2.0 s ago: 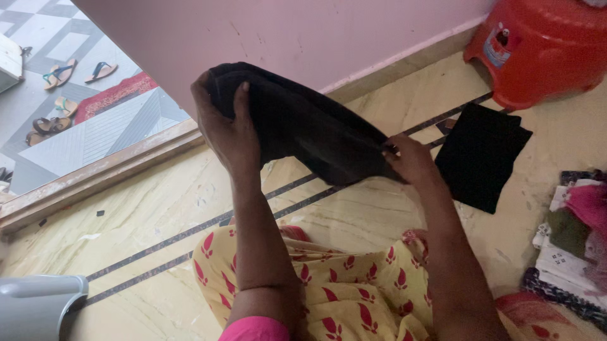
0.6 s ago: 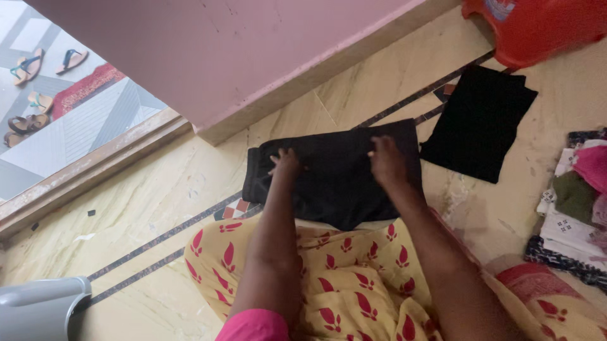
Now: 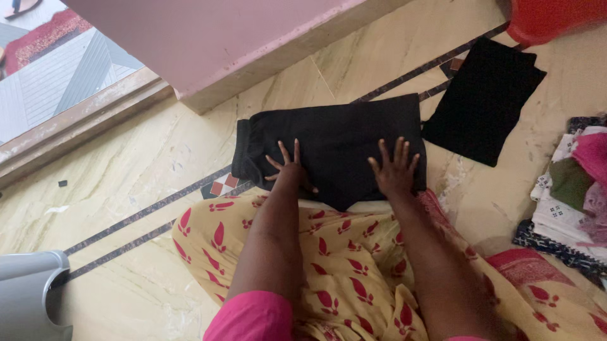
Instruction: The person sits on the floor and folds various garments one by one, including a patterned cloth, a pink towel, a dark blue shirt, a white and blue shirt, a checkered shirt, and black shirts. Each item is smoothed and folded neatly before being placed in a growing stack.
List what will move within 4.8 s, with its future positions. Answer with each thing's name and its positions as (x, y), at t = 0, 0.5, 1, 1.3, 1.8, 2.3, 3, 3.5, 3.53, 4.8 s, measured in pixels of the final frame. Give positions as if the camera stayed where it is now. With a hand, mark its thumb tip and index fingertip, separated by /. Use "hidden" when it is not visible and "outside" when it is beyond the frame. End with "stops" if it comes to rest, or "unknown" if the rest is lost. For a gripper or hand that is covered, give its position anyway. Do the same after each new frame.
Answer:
charcoal black shorts: (332, 152) (332, 152) (332, 152) (332, 152) (332, 152) (339, 151) (370, 142) (324, 152) (324, 151) (315, 138)
left hand: (319, 191)/(296, 140) (335, 141)/(321, 119) (341, 164)/(319, 128) (335, 162)/(321, 132) (334, 179)/(321, 143) (340, 178)/(329, 143) (359, 153)/(354, 130) (259, 111)/(253, 100) (262, 113)/(256, 105) (293, 132)/(264, 123)
right hand: (369, 159)/(382, 137) (326, 170)/(333, 146) (386, 135)/(399, 114) (340, 167)/(350, 145) (381, 169)/(408, 142) (408, 155)/(425, 154) (449, 134)/(459, 119) (297, 188)/(300, 156) (300, 189)/(301, 159) (323, 177)/(329, 156)

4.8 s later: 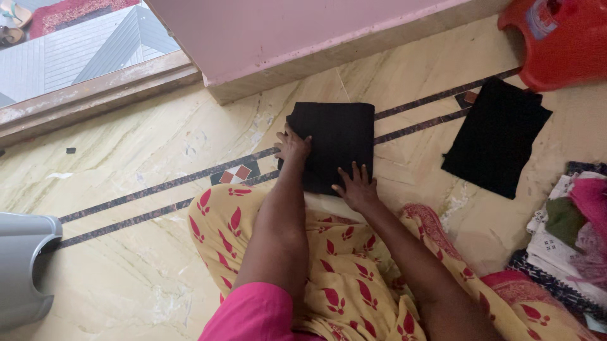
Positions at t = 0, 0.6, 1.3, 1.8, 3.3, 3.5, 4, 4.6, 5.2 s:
charcoal black shorts: (330, 147) (333, 145) (357, 149) (582, 118) outside stops
black pants with white logo: (496, 136) (496, 136) (496, 136) (496, 136) (489, 142) (465, 135) (336, 181) (353, 172) (351, 169)
left hand: (310, 138)/(283, 125) (313, 152)/(276, 144) (333, 140)/(326, 146) (341, 106)/(342, 108) (344, 134)/(337, 136) (343, 138)/(336, 138) (338, 160)/(325, 150) (372, 173)/(363, 154) (391, 207)/(388, 161)
right hand: (332, 186)/(340, 167) (347, 183)/(354, 163) (378, 163)/(382, 158) outside (498, 175)/(490, 179) (434, 149)/(423, 154) (366, 168)/(371, 175) (402, 179)/(410, 181) (396, 179)/(410, 176)

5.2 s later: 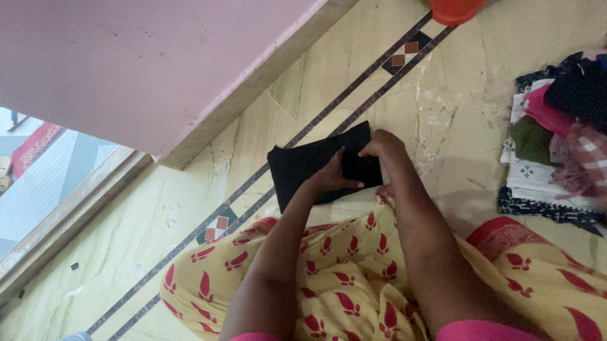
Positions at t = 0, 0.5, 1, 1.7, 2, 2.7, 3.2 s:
black pants with white logo: (322, 167) (330, 167) (292, 173) (335, 152) (340, 156) stops
left hand: (361, 186)/(343, 146) (326, 146)/(320, 127) (240, 135)/(227, 124) (222, 170)/(219, 168) (291, 159)/(278, 144) (317, 200)/(287, 168) (316, 202)/(284, 169)
right hand: (362, 156)/(376, 147) (339, 126)/(341, 128) (354, 160)/(373, 151) (436, 126)/(452, 113) (390, 126)/(401, 111) (401, 142)/(423, 126) (351, 154)/(352, 150)

